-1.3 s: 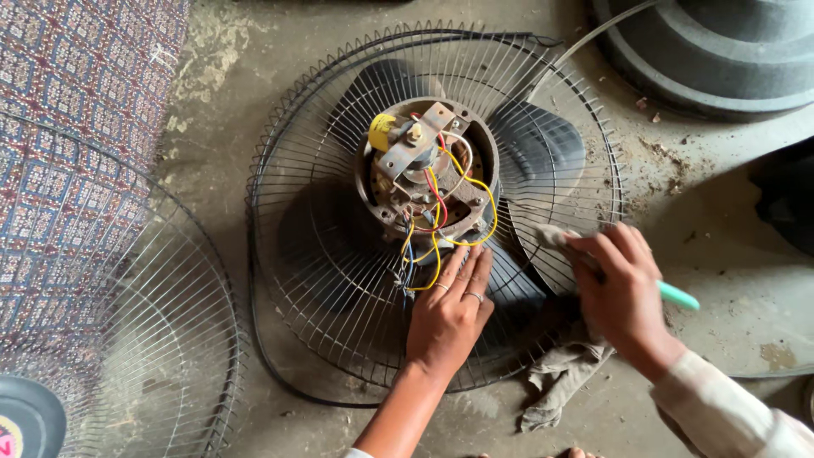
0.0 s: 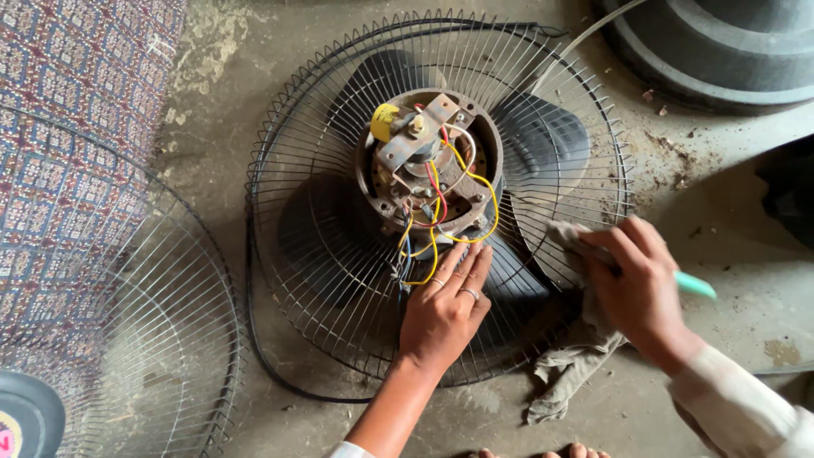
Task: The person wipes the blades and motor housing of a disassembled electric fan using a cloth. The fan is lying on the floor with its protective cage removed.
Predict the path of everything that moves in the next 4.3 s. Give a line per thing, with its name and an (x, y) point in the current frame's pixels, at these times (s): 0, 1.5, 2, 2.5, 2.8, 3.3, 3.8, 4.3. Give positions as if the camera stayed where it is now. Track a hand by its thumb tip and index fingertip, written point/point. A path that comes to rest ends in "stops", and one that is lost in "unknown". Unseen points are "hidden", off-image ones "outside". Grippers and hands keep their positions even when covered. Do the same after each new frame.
beige cleaning cloth: (579, 343) (591, 335) (592, 324) (598, 320) (597, 316) (595, 312) (594, 313) (590, 333)
green-handled brush: (682, 280) (750, 352) (689, 255) (693, 232) (691, 226) (673, 219) (674, 229) (641, 220)
left hand: (478, 291)/(487, 247) (500, 279)/(496, 238) (472, 334)/(473, 281) (409, 336)/(432, 290) (524, 301)/(500, 246) (524, 300)/(510, 242) (504, 289)/(512, 243) (503, 291)/(513, 246)
right hand: (585, 251)/(587, 234) (624, 307)/(629, 286) (608, 250)/(598, 229) (612, 231)/(603, 213) (613, 228)/(606, 211) (589, 222)/(587, 203) (595, 233)/(589, 211) (561, 229)/(552, 208)

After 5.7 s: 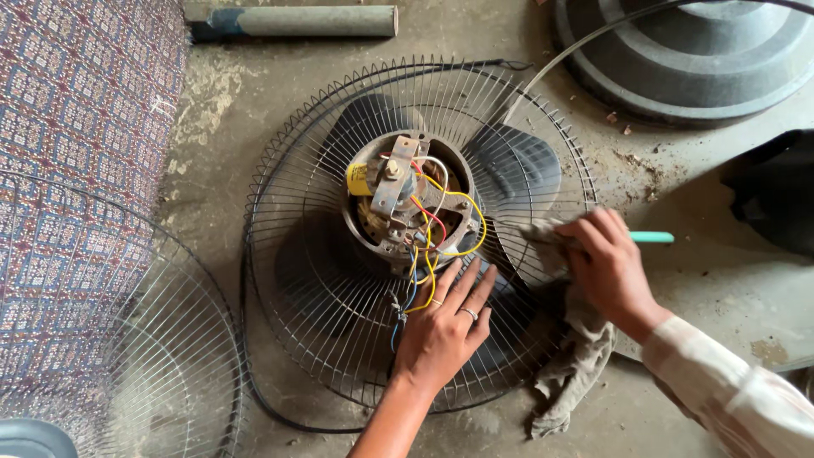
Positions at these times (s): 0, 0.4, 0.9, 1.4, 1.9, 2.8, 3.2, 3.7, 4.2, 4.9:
beige cleaning cloth: (582, 333) (575, 351) (587, 322) (544, 310) (564, 320) (567, 269) (561, 290) (569, 289) (552, 290) (556, 274)
green-handled brush: (639, 237) (602, 227) (682, 274) (560, 235) (595, 166) (509, 114) (601, 157) (603, 198) (603, 227) (607, 179)
left hand: (489, 312)/(495, 270) (488, 313)/(493, 269) (486, 311)/(492, 267) (494, 301)/(491, 264) (490, 311)/(494, 271) (484, 310)/(491, 273) (484, 312)/(491, 274) (478, 312)/(488, 273) (476, 309)/(488, 275) (473, 313)/(479, 285)
right hand: (574, 247)/(563, 230) (529, 238)/(523, 222) (600, 253)/(601, 236) (486, 185)/(485, 166) (517, 224)/(511, 211) (530, 196)/(497, 201) (562, 255)/(535, 230) (530, 208)/(530, 194) (500, 205)/(487, 195) (505, 195)/(487, 188)

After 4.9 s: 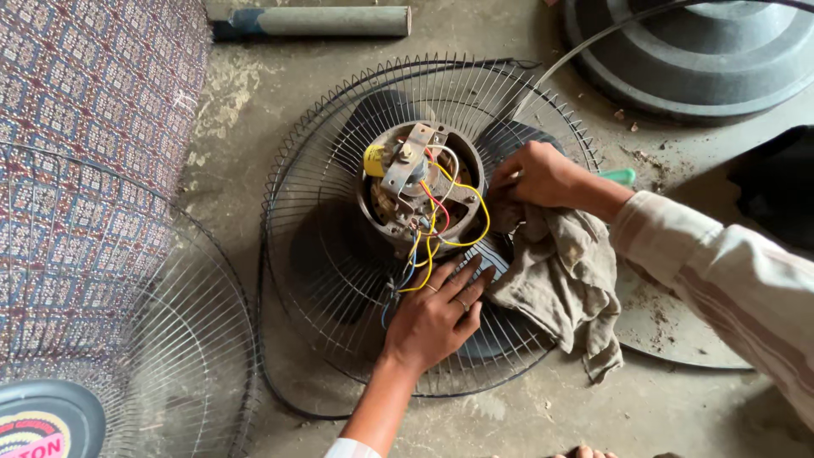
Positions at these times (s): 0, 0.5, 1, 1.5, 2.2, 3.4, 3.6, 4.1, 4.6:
beige cleaning cloth: (561, 271) (567, 274) (566, 276) (565, 277) (541, 321) (545, 311) stops
green-handled brush: (610, 178) (623, 158) (601, 161) (591, 184) (576, 217) (578, 188) (579, 196) stops
left hand: (478, 303)/(484, 277) (475, 307)/(488, 274) (475, 304)/(484, 274) (463, 313)/(478, 281) (433, 318)/(447, 280) (439, 313)/(452, 276) stops
right hand: (511, 194)/(494, 187) (517, 192)/(504, 182) (512, 193)/(489, 185) (545, 187)/(528, 152) (506, 247)/(491, 224) (511, 239)/(486, 225) (520, 249)/(488, 225) (517, 254)/(486, 238) (531, 251)/(503, 247)

